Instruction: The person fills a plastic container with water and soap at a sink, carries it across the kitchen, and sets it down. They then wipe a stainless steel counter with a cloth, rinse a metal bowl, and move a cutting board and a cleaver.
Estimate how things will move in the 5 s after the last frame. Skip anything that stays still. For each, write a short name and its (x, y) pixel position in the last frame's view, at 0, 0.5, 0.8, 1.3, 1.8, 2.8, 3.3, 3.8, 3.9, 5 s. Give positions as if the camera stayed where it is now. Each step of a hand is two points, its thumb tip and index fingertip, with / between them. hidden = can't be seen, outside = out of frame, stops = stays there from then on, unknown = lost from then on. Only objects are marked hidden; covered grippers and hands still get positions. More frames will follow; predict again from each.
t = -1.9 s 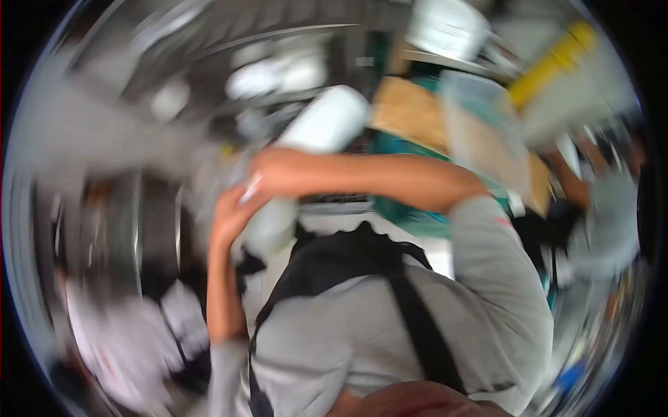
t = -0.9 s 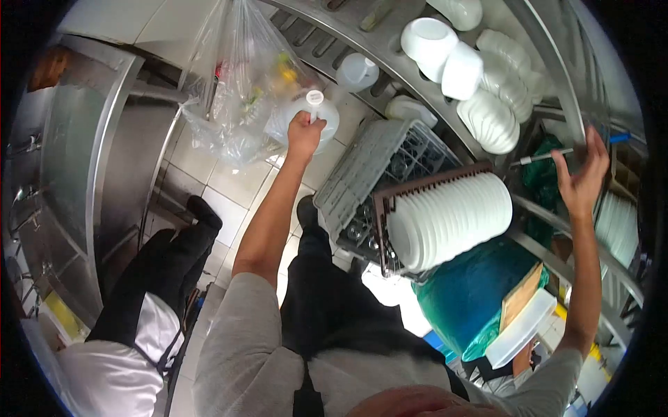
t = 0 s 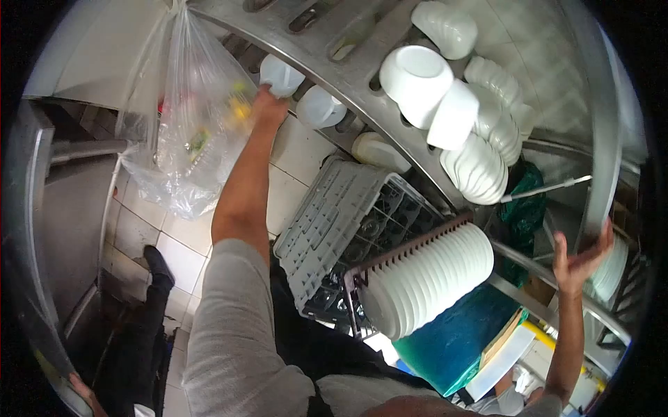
clear rectangular plastic container: (499, 364) (499, 364) (499, 364) (499, 364) (497, 371) outside outside outside outside outside
left hand: (284, 99)/(271, 87) (251, 365)/(251, 360) (293, 380)/(290, 374) (385, 389)/(380, 379) (373, 354)/(366, 349) (405, 397)/(403, 393) (413, 387)/(411, 383) (423, 402)/(421, 399) (421, 408)/(419, 405) (428, 408)/(426, 406)
right hand: (565, 233)/(607, 221) (529, 342)/(553, 324) outside (488, 396)/(473, 381) (477, 400)/(474, 392) outside outside outside outside outside

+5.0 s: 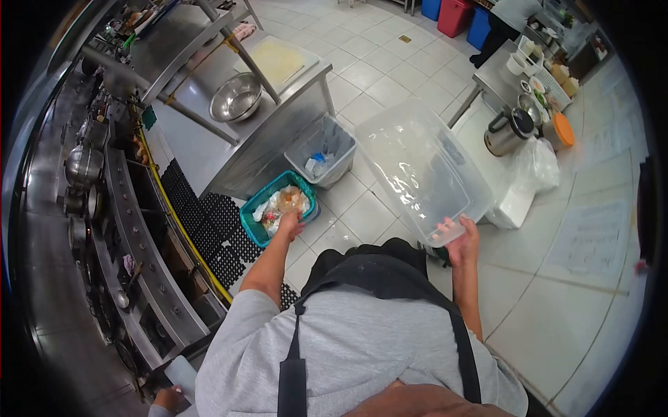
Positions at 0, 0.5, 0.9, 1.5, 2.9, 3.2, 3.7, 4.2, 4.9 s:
clear rectangular plastic container: (423, 172) (438, 77) (432, 29) outside outside outside outside outside outside
left hand: (300, 210)/(302, 213) (300, 180)/(303, 188) (312, 135)/(317, 145) (336, 7)/(337, 14) outside (291, 1)/(290, 5) outside outside outside
right hand: (463, 219)/(459, 215) (475, 116)/(468, 119) (463, 58)/(459, 64) (433, 7)/(434, 13) outside outside outside outside outside

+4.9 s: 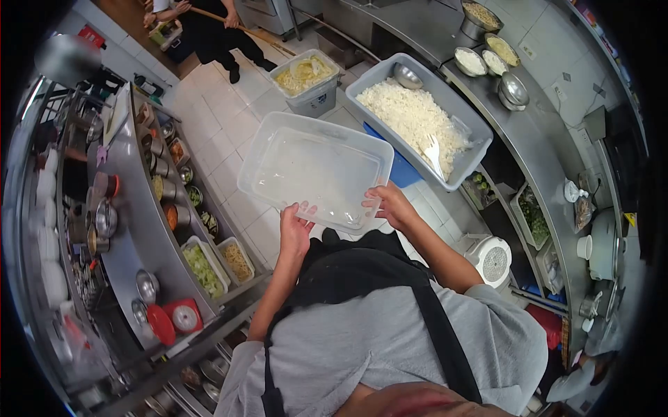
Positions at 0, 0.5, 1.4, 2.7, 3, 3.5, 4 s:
clear rectangular plastic container: (315, 171) (290, 97) (342, 1) outside outside stops
left hand: (294, 204)/(293, 200) (266, 114)/(273, 115) (260, 45)/(267, 56) outside/(341, 0) outside/(337, 3) stops
right hand: (373, 189)/(371, 184) (329, 94)/(338, 102) (354, 9)/(354, 14) outside/(419, 2) outside/(422, 3) outside/(427, 2) outside/(428, 3)

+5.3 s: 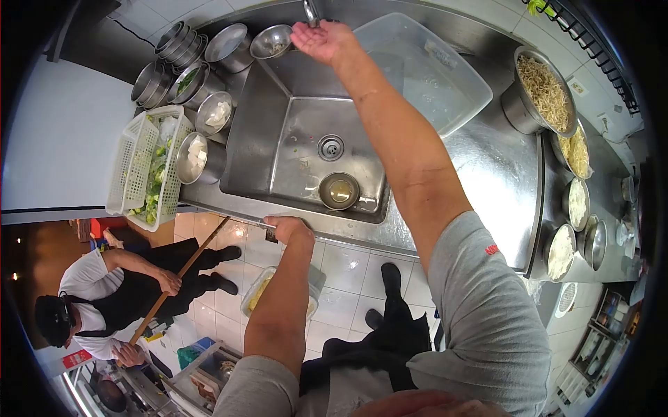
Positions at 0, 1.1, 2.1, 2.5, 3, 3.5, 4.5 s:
metal swivel faucet: (313, 15) (326, 25) (327, 26) (330, 30) stops
right hand: (319, 24)/(305, 26) (354, 20)/(365, 18) (329, 75)/(326, 67) (459, 170)/(470, 145) (458, 250)/(472, 228) (474, 244)/(488, 229) (468, 245)/(479, 235)

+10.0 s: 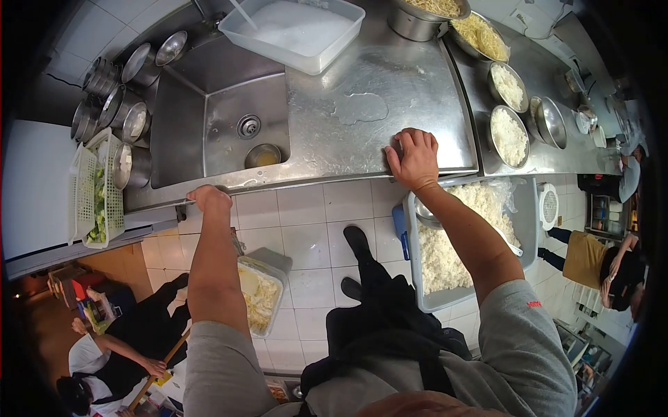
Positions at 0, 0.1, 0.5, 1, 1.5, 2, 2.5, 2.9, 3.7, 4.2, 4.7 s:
right hand: (391, 150)/(400, 137) (391, 150)/(400, 137) (392, 149)/(401, 137) (392, 150)/(401, 137) (388, 149)/(396, 137) (245, 90)/(245, 75) (204, 33)/(206, 26) (191, 45)/(197, 43) (186, 34)/(192, 36) (319, 30)/(329, 49) (352, 55)/(357, 58)

